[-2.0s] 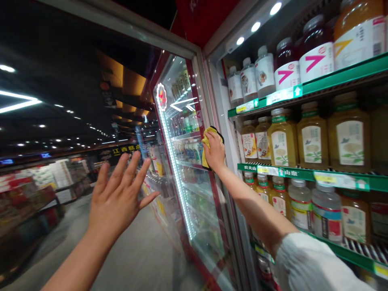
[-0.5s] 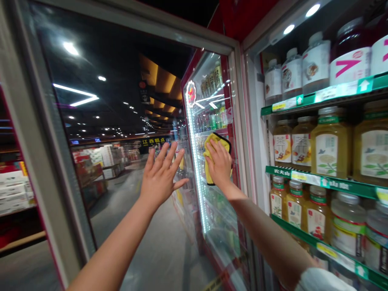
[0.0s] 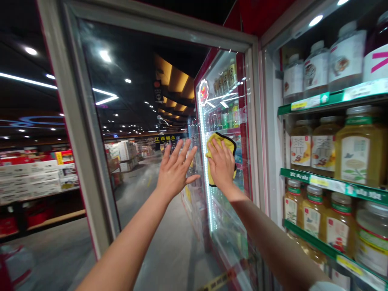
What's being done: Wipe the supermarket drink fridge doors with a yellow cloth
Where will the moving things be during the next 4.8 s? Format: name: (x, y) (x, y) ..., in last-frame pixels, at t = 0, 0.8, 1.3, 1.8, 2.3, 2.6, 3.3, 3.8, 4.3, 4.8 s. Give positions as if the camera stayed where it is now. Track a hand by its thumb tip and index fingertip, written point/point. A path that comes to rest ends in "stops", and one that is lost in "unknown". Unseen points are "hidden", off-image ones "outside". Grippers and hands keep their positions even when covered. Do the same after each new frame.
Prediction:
yellow cloth with black trim: (221, 157) (222, 158) (205, 165) (194, 167) (181, 171) (165, 190) (169, 179) (154, 181) (147, 178) (126, 189)
right hand: (211, 158)/(208, 144) (212, 158)/(206, 144) (195, 168)/(185, 157) (184, 171)/(174, 159) (168, 179)/(158, 166) (154, 205)/(135, 195) (158, 187)/(148, 171) (142, 194)/(124, 181) (136, 194)/(116, 185) (107, 209)/(71, 201)

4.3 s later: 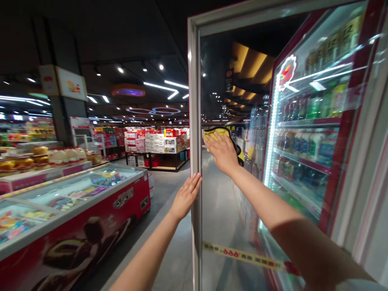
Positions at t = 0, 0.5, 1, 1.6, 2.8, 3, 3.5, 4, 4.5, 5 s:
yellow cloth with black trim: (221, 143) (211, 145) (208, 133) (207, 114) (211, 192) (214, 159) (218, 166) (225, 161) (249, 162) (265, 161)
left hand: (193, 192)/(204, 178) (190, 200)/(199, 184) (188, 207)/(198, 191) (187, 209)/(197, 192) (187, 224)/(194, 207) (187, 219)/(193, 201) (193, 201)/(197, 185) (201, 187)/(200, 170) (213, 185)/(214, 167) (228, 183)/(232, 165)
right hand: (214, 152)/(204, 143) (201, 153)/(189, 143) (199, 141)/(183, 131) (195, 125)/(183, 106) (203, 206)/(190, 206) (204, 167)/(192, 157) (207, 174)/(198, 165) (215, 171)/(205, 158) (236, 168)/(228, 154) (251, 166)/(245, 150)

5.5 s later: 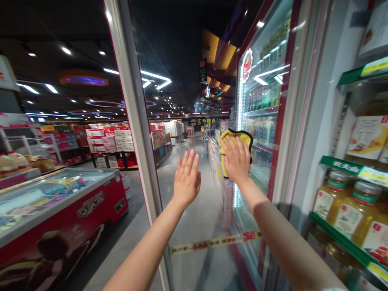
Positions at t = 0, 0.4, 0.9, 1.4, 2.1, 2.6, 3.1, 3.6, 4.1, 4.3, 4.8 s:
yellow cloth with black trim: (235, 151) (242, 159) (251, 158) (267, 158) (287, 166) (286, 162) (290, 142) (285, 171) (276, 174) (273, 165) (267, 168)
left hand: (197, 173)/(198, 155) (207, 175)/(210, 158) (222, 174)/(230, 157) (236, 177)/(243, 160) (241, 182)/(248, 165) (242, 180)/(246, 162) (243, 185)/(248, 167) (240, 189)/(246, 171) (237, 193)/(242, 176) (234, 193)/(238, 175) (226, 193)/(230, 176)
right hand: (226, 155)/(220, 142) (234, 163)/(226, 151) (245, 161)/(239, 147) (258, 159)/(257, 146) (280, 167)/(279, 154) (277, 164)/(277, 150) (282, 145)/(282, 129) (277, 172)/(277, 158) (267, 179)/(266, 163) (271, 165)/(282, 153) (264, 170)/(271, 158)

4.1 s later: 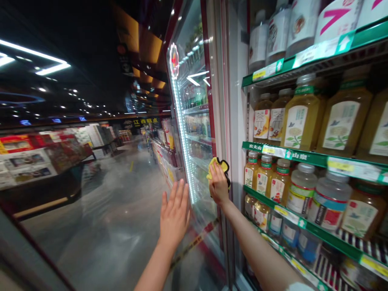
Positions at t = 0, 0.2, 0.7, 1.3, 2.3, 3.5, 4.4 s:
yellow cloth with black trim: (218, 171) (215, 164) (210, 168) (193, 182) (179, 198) (166, 206) (102, 239)
left hand: (189, 206)/(189, 185) (185, 207)/(184, 186) (176, 212)/(176, 191) (172, 217)/(169, 197) (151, 236)/(148, 213) (113, 275)/(108, 246) (114, 283)/(106, 258)
right hand: (212, 177)/(209, 163) (213, 164)/(219, 151) (208, 171)/(212, 157) (188, 187)/(183, 173) (176, 205)/(162, 196) (160, 210)/(145, 202) (108, 241)/(94, 218)

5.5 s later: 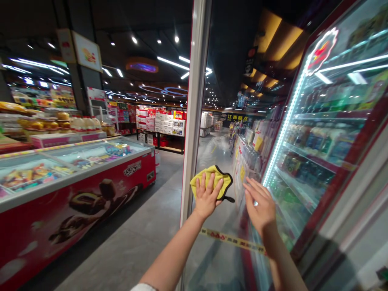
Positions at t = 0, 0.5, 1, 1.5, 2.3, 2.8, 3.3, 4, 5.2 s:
yellow cloth with black trim: (211, 184) (206, 200) (193, 195) (197, 167) (199, 179) (210, 182) (218, 182) (270, 198) (299, 211)
left hand: (222, 196)/(223, 178) (206, 208)/(215, 198) (196, 204)/(201, 191) (202, 180)/(205, 165) (200, 186)/(209, 180) (215, 193)/(222, 181) (231, 195)/(235, 179) (269, 213)/(290, 203) (297, 223)/(325, 218)
right hand: (247, 191)/(241, 184) (246, 191)/(240, 185) (249, 195)/(241, 189) (256, 204)/(250, 197) (258, 225)/(256, 219) (274, 237)/(268, 226) (296, 249)/(288, 237) (303, 241)/(300, 221) (340, 267)/(339, 244)

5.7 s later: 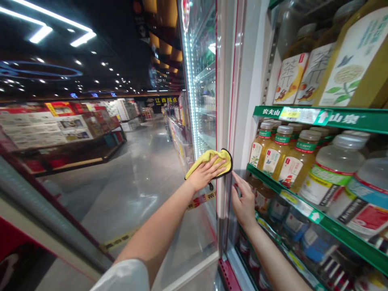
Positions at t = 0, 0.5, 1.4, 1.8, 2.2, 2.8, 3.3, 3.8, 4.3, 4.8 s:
yellow cloth with black trim: (210, 165) (177, 192) (126, 204) (124, 221) (115, 224) (60, 247) (46, 252) (79, 265) (98, 251) (110, 250)
left hand: (209, 177)/(225, 168) (180, 201)/(196, 190) (141, 215)/(144, 198) (130, 225)/(138, 214) (129, 230)/(128, 216) (90, 244)/(77, 235) (83, 245)/(75, 228) (102, 251)/(85, 244) (121, 239)/(104, 232) (137, 237)/(129, 226)
right hand: (235, 186)/(231, 171) (230, 193)/(223, 182) (176, 206)/(164, 200) (170, 217)/(159, 214) (173, 222)/(161, 217) (167, 228)/(158, 220) (172, 229)/(159, 223) (174, 231)/(159, 228) (182, 227)/(168, 227) (197, 219)/(187, 213)

